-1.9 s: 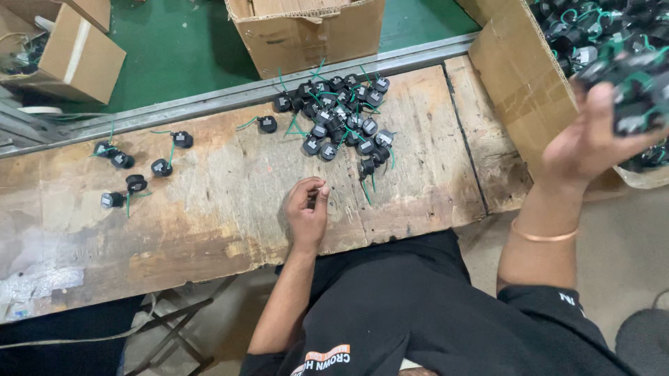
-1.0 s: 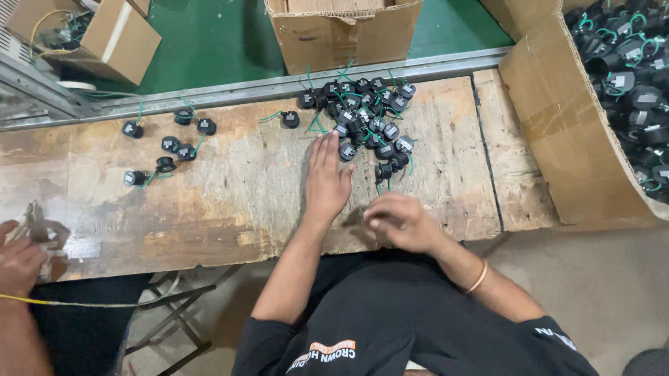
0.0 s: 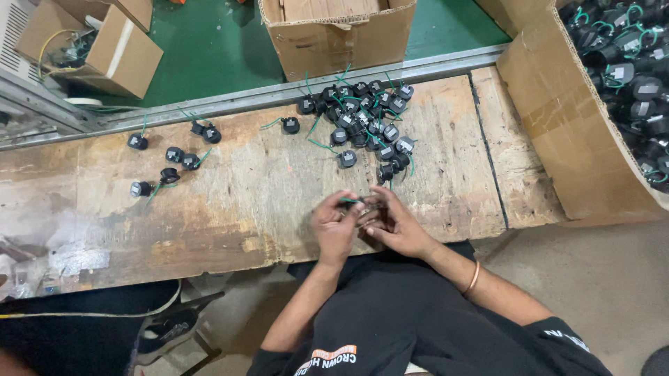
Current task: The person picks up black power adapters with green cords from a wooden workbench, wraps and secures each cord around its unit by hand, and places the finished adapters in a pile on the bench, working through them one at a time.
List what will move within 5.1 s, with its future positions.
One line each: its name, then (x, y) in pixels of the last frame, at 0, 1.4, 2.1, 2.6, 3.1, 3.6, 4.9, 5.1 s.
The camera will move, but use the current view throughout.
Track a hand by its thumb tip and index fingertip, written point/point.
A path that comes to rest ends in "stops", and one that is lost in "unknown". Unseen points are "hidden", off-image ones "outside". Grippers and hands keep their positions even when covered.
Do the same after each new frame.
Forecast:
black adapter with green cord: (355, 210) (386, 214) hidden hidden hidden hidden hidden hidden
black adapter with green cord: (347, 159) (361, 192) (378, 222) (377, 226) (386, 208) hidden hidden hidden
black adapter with green cord: (339, 137) (339, 137) (339, 137) (339, 137) (328, 201) (363, 231) (392, 231) (392, 230)
black adapter with green cord: (291, 125) (291, 125) (291, 125) (291, 125) (291, 125) (291, 125) (319, 163) (324, 170)
left hand: (357, 204)/(346, 186) (357, 193)/(357, 186) (376, 213)/(364, 213) (321, 165)/(317, 152) (317, 183)/(315, 186) (354, 210)/(353, 204) (336, 159)/(319, 138) (331, 154)/(317, 134)
right hand: (371, 230)/(369, 191) (375, 223)/(377, 192) (373, 231)/(370, 209) (367, 232)/(360, 217) (367, 224)/(370, 194) (364, 246)/(362, 222) (366, 240)/(372, 229) (365, 240)/(371, 229)

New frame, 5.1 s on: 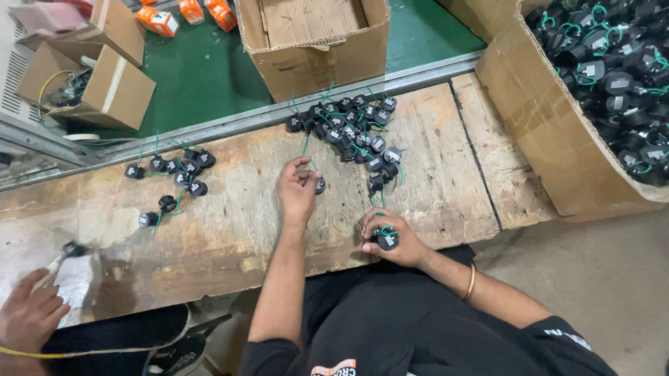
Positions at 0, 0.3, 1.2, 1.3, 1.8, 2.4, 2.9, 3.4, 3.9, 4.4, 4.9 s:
black adapter with green cord: (388, 239) (387, 238) (390, 236) (389, 237) (387, 242) (391, 239) (390, 239) (405, 222) (404, 219) (410, 221) (410, 219)
black adapter with green cord: (318, 185) (318, 189) (372, 230) (370, 233) (367, 238) (370, 237) (370, 237) (387, 217) (392, 206) stops
black adapter with green cord: (294, 123) (294, 123) (294, 123) (294, 123) (294, 123) (294, 123) (310, 150) (324, 182) (378, 227) stops
left hand: (324, 168)/(309, 149) (326, 175)/(301, 146) (367, 221)/(369, 215) (365, 233)/(367, 225) (326, 172)/(323, 167) (312, 144)/(284, 114) (324, 155)/(313, 128) (342, 188)/(333, 172) (384, 215)/(376, 204) (379, 219)/(369, 212) (329, 133)/(310, 106)
right hand: (362, 251)/(368, 239) (363, 249)/(367, 238) (365, 246)/(367, 216) (365, 247)/(368, 223) (363, 253)/(361, 233) (365, 254)/(362, 233) (365, 255)/(361, 234) (386, 231)/(375, 215) (385, 227)/(378, 198) stops

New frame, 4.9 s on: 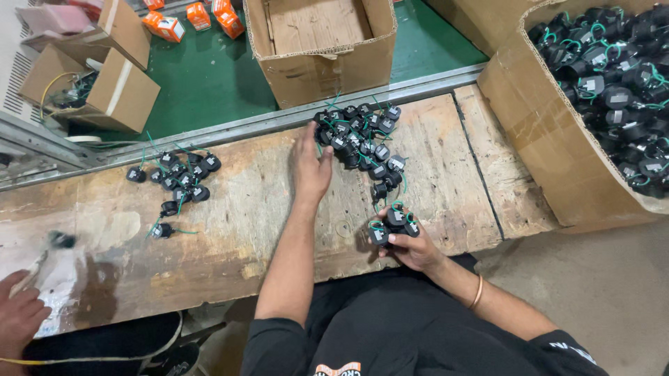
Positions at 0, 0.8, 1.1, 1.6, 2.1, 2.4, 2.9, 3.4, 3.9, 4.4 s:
black adapter with green cord: hidden (321, 159) (327, 157) (333, 170) (325, 200) (375, 216) (379, 224) (383, 249) (384, 244) (402, 229)
left hand: (332, 140)/(314, 114) (330, 162)/(317, 146) (331, 162)/(321, 148) (344, 174)/(326, 153) (323, 186)/(313, 170) (364, 217)/(363, 203) (381, 245)/(369, 235) (388, 242)/(379, 230) (381, 240)/(381, 234) (336, 216)/(332, 206)
right hand: (388, 236)/(380, 210) (386, 241)/(377, 214) (387, 240)/(378, 214) (387, 239)/(377, 214) (388, 236)/(378, 212) (393, 232)/(383, 203) (387, 243)/(382, 211) (392, 245)/(383, 216) (387, 232)/(384, 204) (409, 207)/(396, 194)

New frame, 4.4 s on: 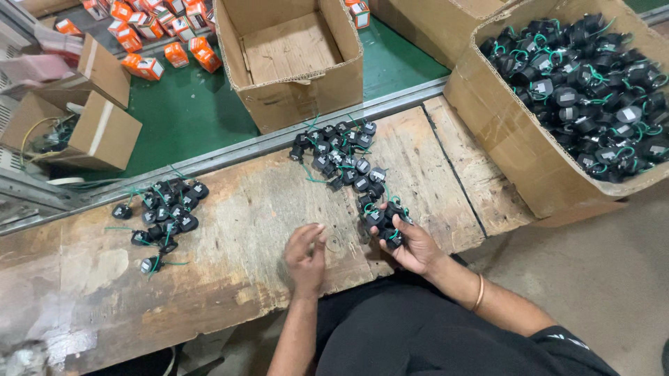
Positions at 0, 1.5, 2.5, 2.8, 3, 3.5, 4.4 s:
black adapter with green cord: hidden (343, 214) (367, 246) (365, 249) (370, 249) (371, 249) hidden
black adapter with green cord: hidden (333, 184) (333, 184) (333, 184) (333, 184) (332, 195) (376, 243)
black adapter with green cord: hidden (348, 177) (348, 177) (348, 177) (348, 177) (345, 198) (344, 198)
left hand: (326, 232)/(321, 223) (348, 219)/(338, 207) (360, 242)/(361, 235) (363, 239)/(352, 232) (340, 208)/(335, 202) (348, 202)/(331, 183) (353, 217)/(356, 209)
right hand: (395, 215)/(382, 205) (363, 265)/(357, 255) (359, 264)/(359, 247) (356, 260)/(361, 245) (359, 259)/(358, 247) (366, 259)/(353, 242) (364, 252)/(361, 237)

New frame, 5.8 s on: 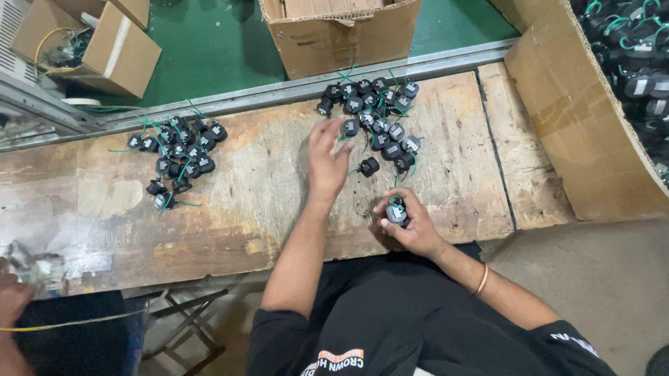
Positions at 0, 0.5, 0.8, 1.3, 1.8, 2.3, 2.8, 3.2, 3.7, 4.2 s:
black adapter with green cord: (396, 213) (403, 201) hidden hidden hidden hidden hidden hidden hidden hidden
black adapter with green cord: (350, 127) (346, 181) (385, 210) (394, 216) (409, 221) (402, 223) (408, 222) (409, 225) (413, 201) (420, 210)
black adapter with green cord: (368, 166) (368, 166) (368, 166) (368, 166) (368, 166) (385, 216) (390, 214) (392, 221) (398, 215) (407, 200)
black adapter with green cord: (325, 107) (325, 107) (325, 107) (325, 107) (325, 107) (325, 107) (325, 107) (325, 107) (317, 113) (392, 214)
left hand: (350, 146)/(343, 123) (339, 167)/(344, 168) (382, 193)/(389, 188) (394, 205)/(384, 197) (349, 176)/(349, 172) (380, 197)/(379, 194) (383, 220)/(375, 214) (392, 214)/(380, 199) (323, 119)/(322, 98) (390, 200)/(387, 189)
right hand: (384, 222)/(386, 200) (386, 220)/(393, 183) (385, 224)/(384, 199) (388, 224)/(391, 203) (384, 226)/(394, 216) (381, 229)/(383, 202) (383, 227)/(386, 204) (386, 233)/(387, 210) (428, 207)/(404, 195) (408, 212)/(397, 192)

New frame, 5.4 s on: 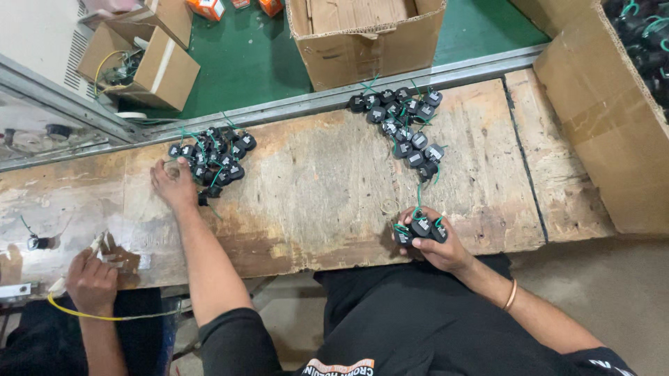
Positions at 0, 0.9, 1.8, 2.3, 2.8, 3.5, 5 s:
heap of black adapters with green cords: (212, 159) (369, 153) (365, 148) stops
left hand: (179, 136)/(146, 138) (327, 123)/(332, 101) (333, 215)/(329, 204) (333, 211)/(330, 202) (327, 209)/(319, 195) outside/(460, 306) (431, 268)/(394, 204)
right hand: (415, 244)/(409, 222) (421, 240)/(415, 219) (604, 212)/(641, 191) unknown

